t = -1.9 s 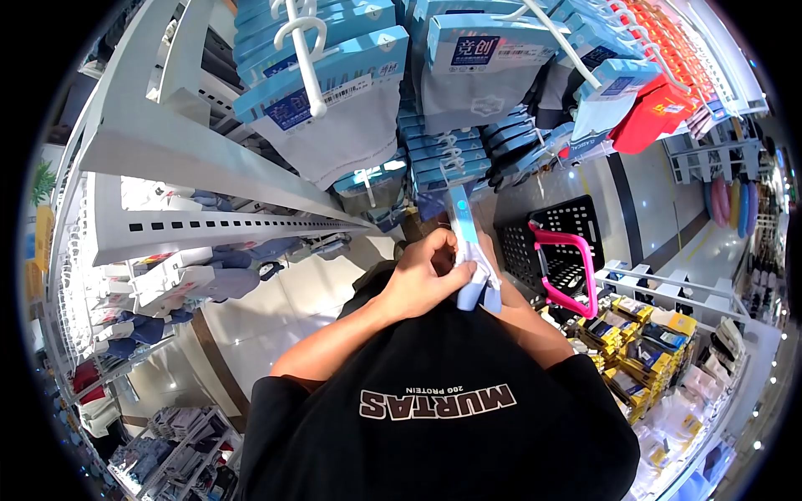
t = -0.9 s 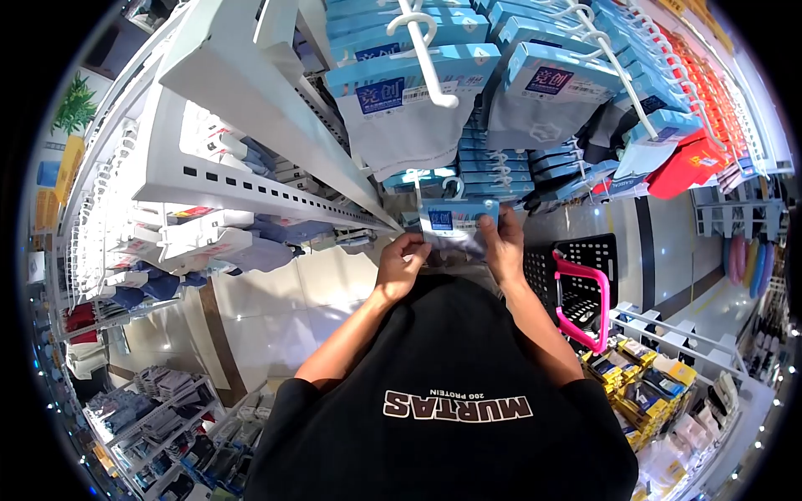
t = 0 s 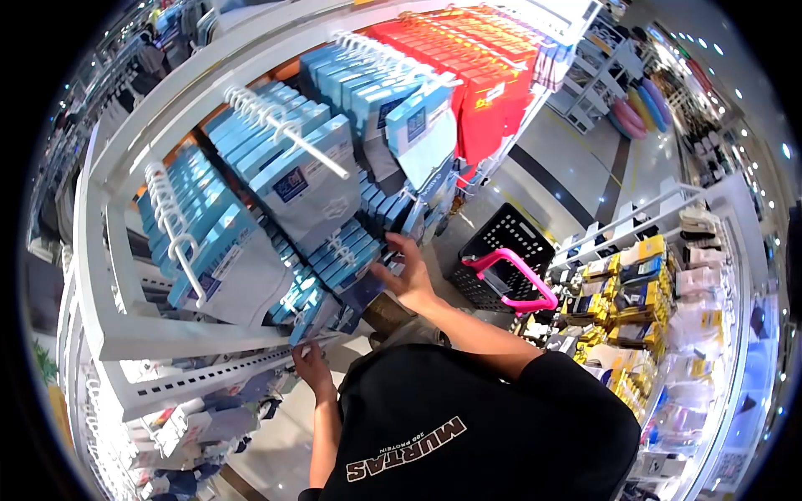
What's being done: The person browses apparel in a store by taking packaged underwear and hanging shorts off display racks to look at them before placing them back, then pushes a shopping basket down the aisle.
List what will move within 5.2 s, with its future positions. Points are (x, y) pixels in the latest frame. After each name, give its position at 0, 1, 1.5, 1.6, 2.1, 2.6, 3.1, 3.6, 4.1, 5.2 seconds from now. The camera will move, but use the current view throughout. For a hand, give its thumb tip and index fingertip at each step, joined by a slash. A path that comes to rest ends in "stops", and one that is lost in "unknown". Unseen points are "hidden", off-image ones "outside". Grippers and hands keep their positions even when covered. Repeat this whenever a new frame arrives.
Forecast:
blue underwear pack: (360, 292) (391, 294) (407, 321) (409, 321) (407, 317) (368, 284) (360, 281) stops
dark grey underwear pack: hidden hidden hidden hidden hidden (392, 227) (392, 227) (402, 224) (412, 233) (491, 241)
left hand: (312, 344)/(309, 342) (371, 335)/(350, 309) (410, 335)/(411, 327) (407, 329)/(411, 326) (382, 320)/(389, 319) (361, 303)/(360, 303) (348, 307)/(340, 303) (366, 328)/(365, 325) (402, 304)/(395, 297) (495, 245)/(496, 250)
right hand: (375, 266)/(389, 240) (398, 275)/(395, 267) (385, 287)/(370, 298) (382, 308)/(370, 308) (384, 274)/(381, 280) (370, 260)/(375, 243) (396, 245)/(403, 237) (408, 218)/(425, 186) (428, 222)/(431, 215) (474, 239)/(468, 257)

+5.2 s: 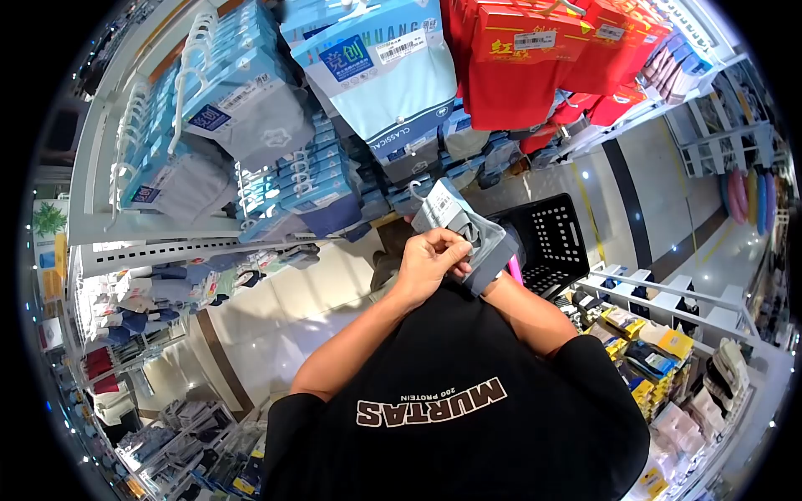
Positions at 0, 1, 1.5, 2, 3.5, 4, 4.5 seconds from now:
dark grey underwear pack: (466, 235) (410, 170) stops
pale grey-green underwear pack: hidden hidden (466, 137) (497, 158) (466, 235) (500, 155) (465, 139)
left hand: (465, 243)/(466, 249) (404, 221)/(404, 217) (414, 247)/(417, 245) (425, 249)/(425, 246) (467, 241)/(468, 236) (437, 241)/(440, 238) (431, 246)/(434, 243)
right hand: (452, 222)/(436, 238) (426, 151)/(432, 148) (478, 123)/(496, 103) (511, 145)/(510, 138) (477, 190)/(465, 192) (524, 146)/(525, 135) (494, 124)/(496, 118)

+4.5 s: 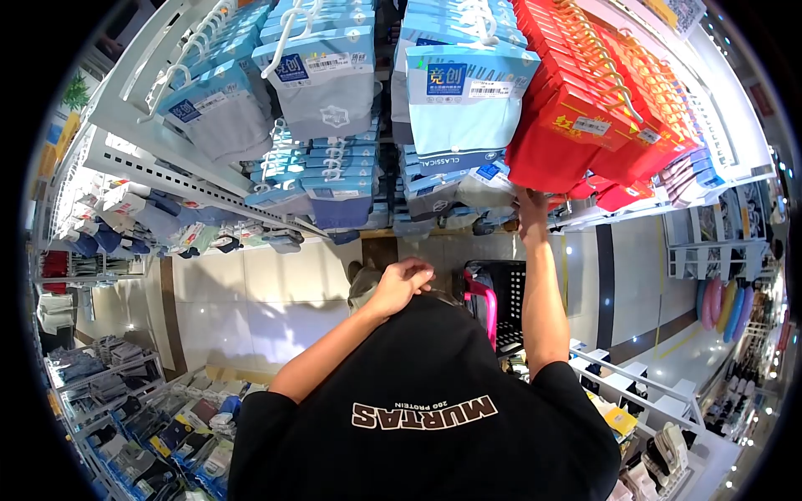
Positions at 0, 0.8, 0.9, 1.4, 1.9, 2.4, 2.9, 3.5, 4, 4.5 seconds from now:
red underwear pack: (565, 140) (561, 142) (561, 142) (537, 222) (493, 271) (489, 272) (592, 176) (585, 159) (560, 145) (560, 145)
black shopping basket with pink handle: (499, 303) (499, 303) (499, 303) (499, 303) (499, 303) (499, 303) (499, 303) (499, 303) (499, 303) (571, 309)
left hand: (429, 271)/(431, 269) (438, 276)/(438, 272) (433, 275)/(436, 272) (459, 237)/(465, 221) (498, 273)/(500, 269) (486, 267)/(486, 265) (464, 277)/(464, 275) (456, 284)/(456, 282) (457, 288)/(457, 285) (464, 303)/(464, 301)
right hand: (518, 181)/(521, 176) (598, 148)/(611, 140) (600, 147)/(604, 133) (584, 210)/(575, 183) (507, 233)/(479, 226) (494, 229)/(464, 226) (654, 187)/(636, 158) (645, 163)/(631, 149) (590, 163)/(585, 158) (510, 307)/(516, 302)

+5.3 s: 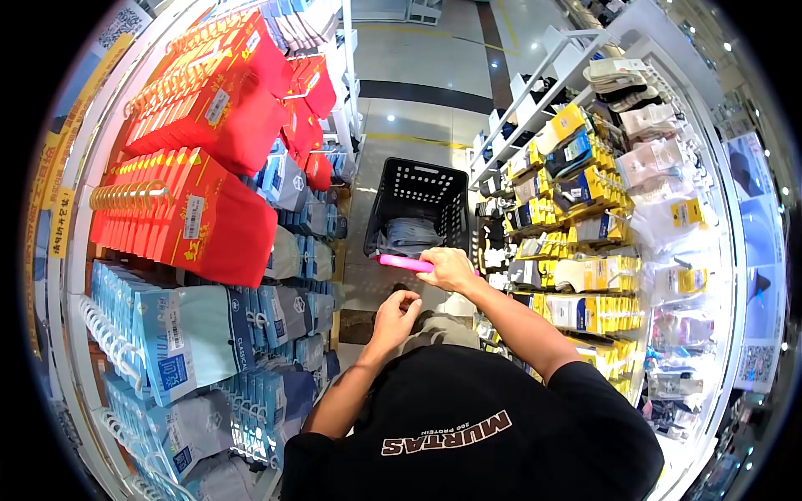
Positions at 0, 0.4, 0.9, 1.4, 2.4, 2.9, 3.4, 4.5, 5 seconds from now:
black shopping basket with pink handle: (420, 210) (428, 214) (431, 180) (466, 137) (454, 59) (463, 42) (491, 26) (521, 14) (534, 18)
left hand: (419, 302)/(416, 298) (427, 275)/(431, 253) (422, 236)/(421, 230) (433, 183)/(429, 182) (442, 99)/(437, 100) (446, 70)/(443, 72) (460, 47)/(456, 46) (497, 24)/(496, 24) (512, 25)/(512, 25)
right hand: (420, 275)/(425, 263) (437, 270)/(436, 259) (442, 242)/(446, 235) (451, 190)/(455, 183) (458, 101)/(461, 102) (459, 74)/(463, 77) (467, 49)/(471, 53) (500, 25)/(504, 30) (515, 24)/(518, 30)

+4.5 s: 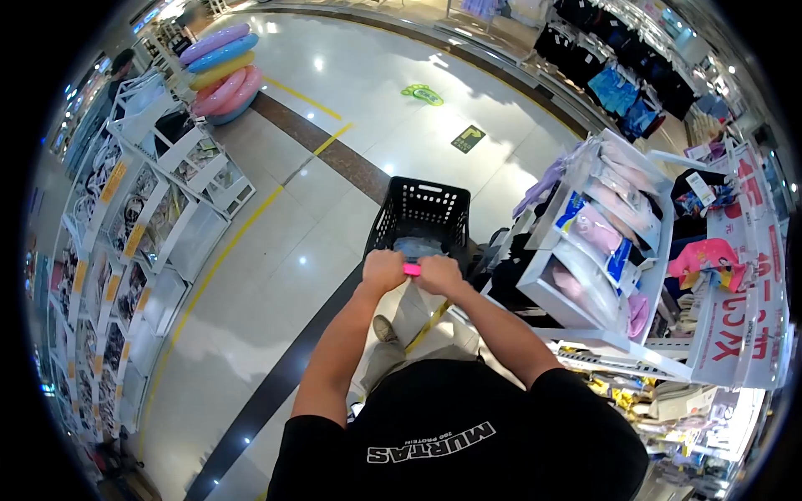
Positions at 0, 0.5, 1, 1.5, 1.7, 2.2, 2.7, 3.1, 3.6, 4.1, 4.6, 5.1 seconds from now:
black shopping basket with pink handle: (420, 223) (425, 189) (466, 149) (507, 126) (517, 120) (545, 105) (577, 117) (603, 138) (624, 158) (643, 168) (652, 179) (662, 195)
left hand: (402, 271)/(398, 267) (405, 225)/(402, 220) (427, 164)/(425, 162) (469, 124)/(466, 123) (483, 114)/(480, 113) (519, 97)/(518, 97) (554, 95)/(553, 94) (582, 106)/(581, 104) (610, 122)/(610, 119) (632, 138)/(633, 137) (651, 155)/(652, 156) (664, 172)/(664, 172)
right hand: (414, 277)/(422, 272) (413, 230)/(425, 230) (436, 172)/(443, 176) (476, 133)/(479, 137) (489, 123)/(492, 128) (520, 101)/(524, 108) (554, 99)/(555, 105) (582, 109)/(582, 112) (610, 123)/(610, 126) (632, 139)/(633, 144) (615, 155)/(617, 165) (572, 164)/(565, 167)

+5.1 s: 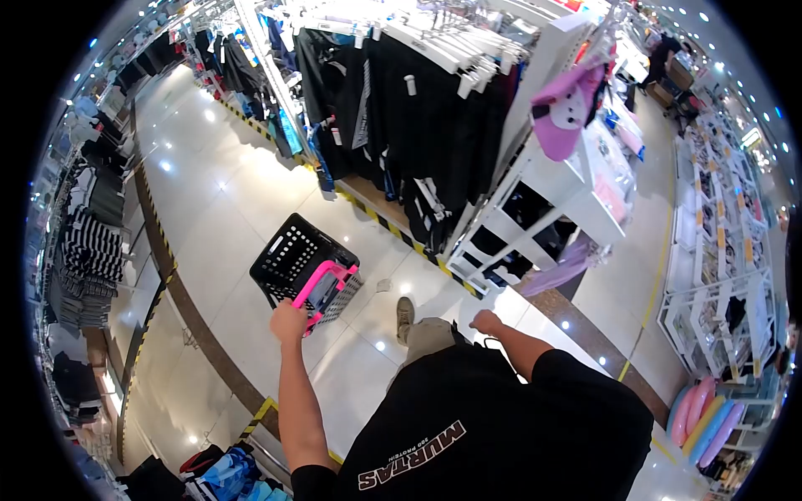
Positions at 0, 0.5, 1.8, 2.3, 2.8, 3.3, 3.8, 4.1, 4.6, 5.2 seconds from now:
black shopping basket with pink handle: (307, 269) (286, 248) (254, 226) (244, 227) (250, 226) stops
black shorts on white hanger: (456, 148) (456, 148) (427, 117) (465, 113) (394, 135) (375, 153) (374, 209) (371, 215) (375, 216) (378, 223)
left hand: (300, 305)/(295, 308) (266, 272)/(261, 277) (247, 226)/(245, 219) (256, 214)/(254, 206) (259, 152)/(261, 144) (248, 180)/(266, 167) (276, 250)/(290, 235) (274, 252)/(286, 237) (272, 244)/(281, 232) (271, 171)/(272, 174)
right hand: (469, 330)/(477, 325) (404, 230)/(408, 223) (403, 61)/(415, 39) (444, 40)/(471, 32) (366, 84)/(381, 71) (374, 108)/(390, 107) (359, 106)/(362, 105) (355, 104)/(359, 105) (357, 106)/(360, 108) (378, 114)/(379, 122)

